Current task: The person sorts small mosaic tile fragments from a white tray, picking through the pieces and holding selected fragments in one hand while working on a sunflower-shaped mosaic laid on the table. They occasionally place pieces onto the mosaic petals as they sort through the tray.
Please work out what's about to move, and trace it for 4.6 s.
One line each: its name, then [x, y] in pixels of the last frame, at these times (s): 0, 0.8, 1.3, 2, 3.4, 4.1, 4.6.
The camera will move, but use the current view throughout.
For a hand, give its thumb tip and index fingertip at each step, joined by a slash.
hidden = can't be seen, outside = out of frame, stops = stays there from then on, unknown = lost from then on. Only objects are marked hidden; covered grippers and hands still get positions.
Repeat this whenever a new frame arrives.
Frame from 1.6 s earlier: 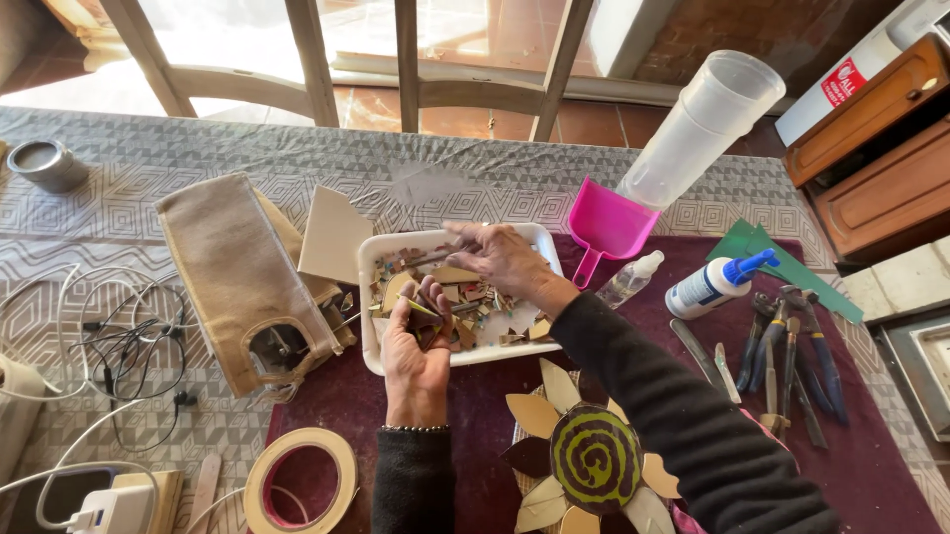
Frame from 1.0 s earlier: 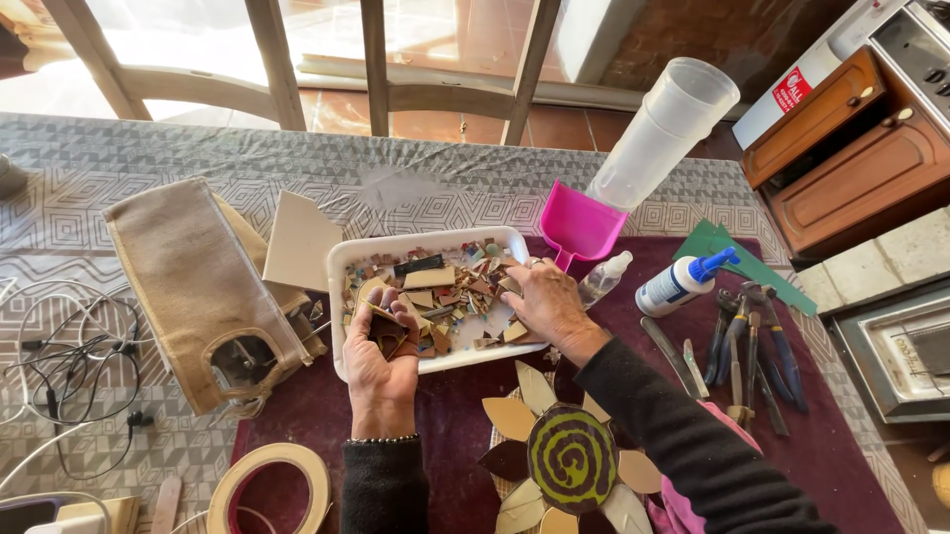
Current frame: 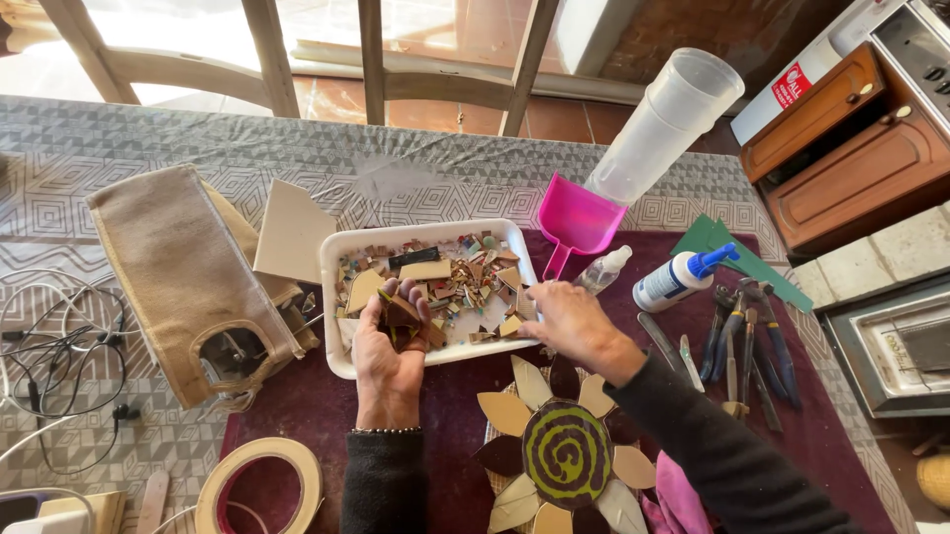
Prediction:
handful of brown and green tile fragments: [399, 316] [385, 322] [371, 311] [388, 319] [378, 326] stops
left hand: [370, 298]/[393, 281] [367, 301]/[369, 279] [347, 292]/[359, 274] [355, 306]/[373, 285] [346, 303]/[362, 287] [340, 304]/[356, 285] [346, 299]/[358, 283]
right hand: [517, 327]/[534, 304] [472, 274]/[460, 262] [501, 293]/[497, 282] [515, 290]/[508, 273] [498, 290]/[498, 281] [498, 285]/[494, 282] [510, 274]/[509, 276]

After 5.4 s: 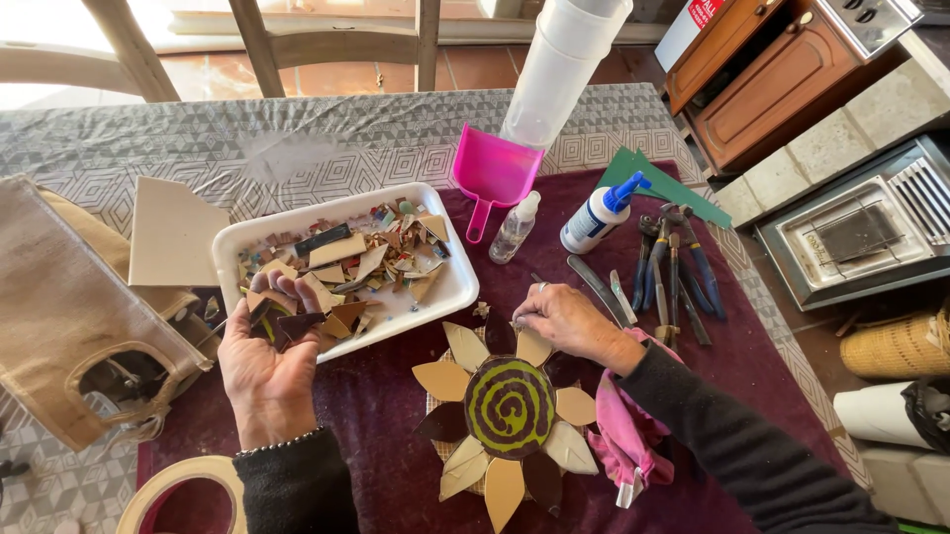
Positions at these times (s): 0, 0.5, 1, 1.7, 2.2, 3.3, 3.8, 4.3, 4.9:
handful of brown and green tile fragments: [282, 319] [283, 318] [286, 317] [270, 329] [287, 323] [278, 320] [270, 323] [262, 323] [261, 321]
left hand: [243, 297]/[255, 278] [243, 297]/[255, 279] [247, 297]/[258, 278] [227, 307]/[238, 289] [242, 311]/[258, 288] [224, 311]/[246, 289] [220, 312]/[243, 292] [209, 320]/[229, 294] [212, 317]/[229, 295]
right hand: [519, 323]/[517, 320] [519, 316]/[517, 315] [520, 318]/[515, 313] [371, 318]/[361, 307] [366, 318]/[358, 311] [361, 320]/[352, 302] [365, 287]/[361, 287] [356, 326]/[360, 317] [363, 326]/[378, 322]

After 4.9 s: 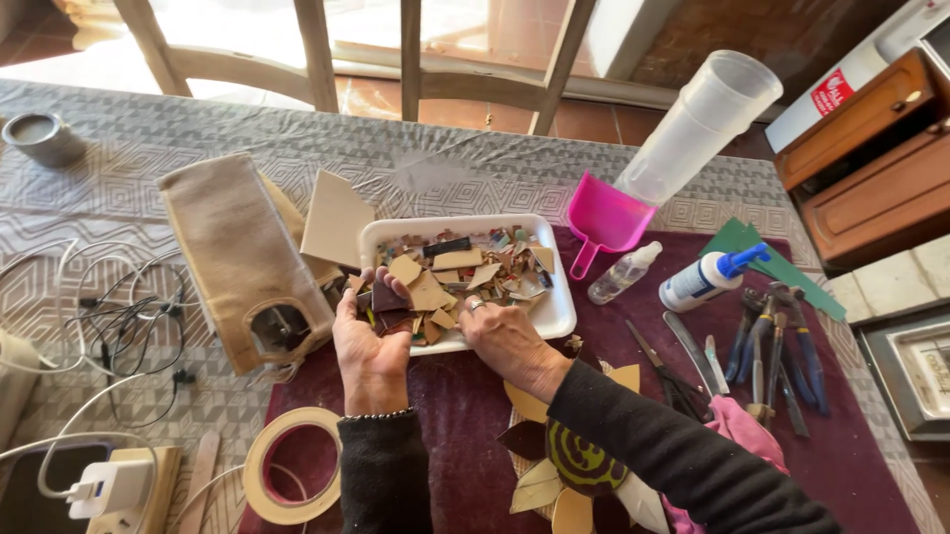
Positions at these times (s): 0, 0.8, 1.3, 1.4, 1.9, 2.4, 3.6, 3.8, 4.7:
right hand: [464, 327]/[478, 327] [539, 243]/[534, 250] [505, 304]/[507, 299] [503, 309]/[502, 300] [497, 292]/[493, 288] [503, 292]/[498, 289] [537, 278]/[534, 267] [530, 281]/[532, 267] [520, 289]/[525, 278]

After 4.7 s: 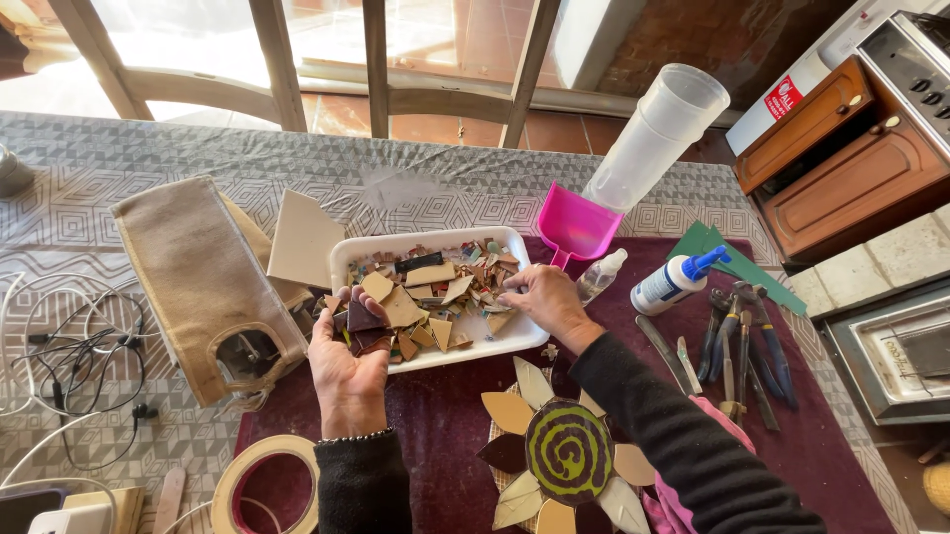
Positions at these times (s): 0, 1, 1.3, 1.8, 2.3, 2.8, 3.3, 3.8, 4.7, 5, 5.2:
handful of brown and green tile fragments: [362, 323] [364, 325] [366, 321] [366, 324] [368, 325] [381, 318] [395, 292] hidden hidden outside outside
left hand: [324, 308]/[343, 293] [327, 311]/[346, 294] [329, 308]/[347, 293] [328, 308]/[348, 293] [332, 305]/[349, 294] [351, 298]/[365, 289] [388, 261]/[411, 241] [364, 221]/[377, 214] outside outside outside
right hand: [500, 298]/[504, 287] [503, 280]/[503, 274] [492, 283]/[494, 274] [514, 252]/[512, 250] [486, 279]/[484, 272] [493, 266]/[487, 274] [381, 275]/[388, 282] [322, 257]/[324, 248] outside outside outside

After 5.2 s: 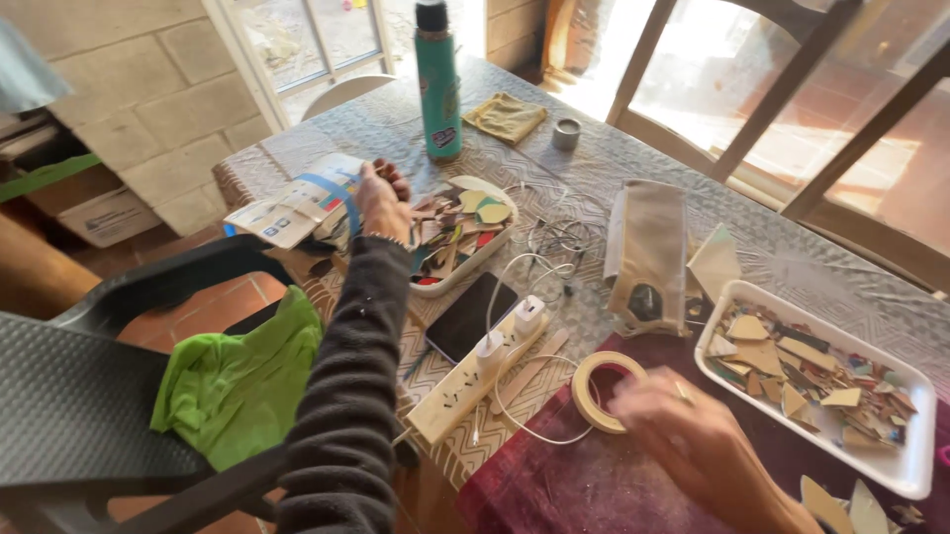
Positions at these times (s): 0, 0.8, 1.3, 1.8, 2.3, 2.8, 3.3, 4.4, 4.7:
handful of small dark tile shards: hidden hidden hidden hidden hidden hidden [834, 407] [782, 385] [770, 382]
left hand: [369, 162]/[387, 165] [437, 213]/[427, 218] [714, 251]/[723, 236] [862, 434]/[880, 410] [837, 429]/[852, 406] [840, 410]/[850, 392] [833, 383]/[851, 389] [791, 363]/[786, 358] [767, 356]/[769, 355]
right hand: [632, 427]/[626, 413] outside outside [916, 441]/[936, 407] [890, 426]/[893, 410] [906, 423]/[905, 414] [885, 401]/[876, 395] [861, 409]/[870, 413] [862, 424]/[862, 405]

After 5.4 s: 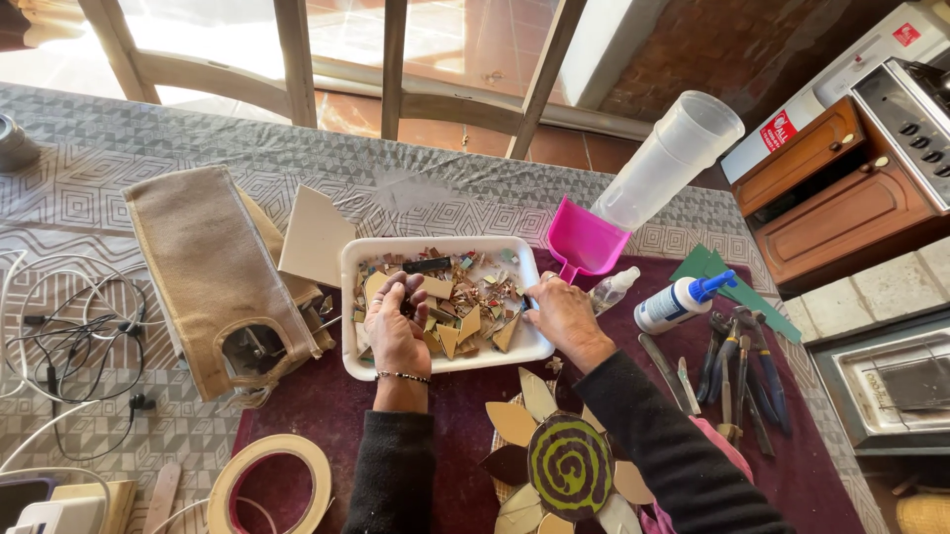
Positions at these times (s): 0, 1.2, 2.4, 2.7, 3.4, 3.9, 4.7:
handful of small dark tile shards: [405, 300] [404, 296] [390, 306] [399, 306] [343, 314] [353, 313] [339, 313]
black rectangular tile piece: [427, 264] [427, 264] [427, 264] [427, 264] [476, 269] hidden hidden
left hand: [395, 285]/[397, 275] [379, 283]/[403, 270] [361, 297]/[379, 281] [368, 291]/[390, 277] [312, 304]/[329, 288] [321, 303]/[341, 287] [308, 302]/[326, 286]
right hand: [528, 320]/[529, 300] [514, 302]/[518, 292] [498, 286]/[496, 289] [433, 278]/[427, 276] [486, 319]/[472, 299] [429, 273]/[431, 263] [446, 283]/[438, 279]

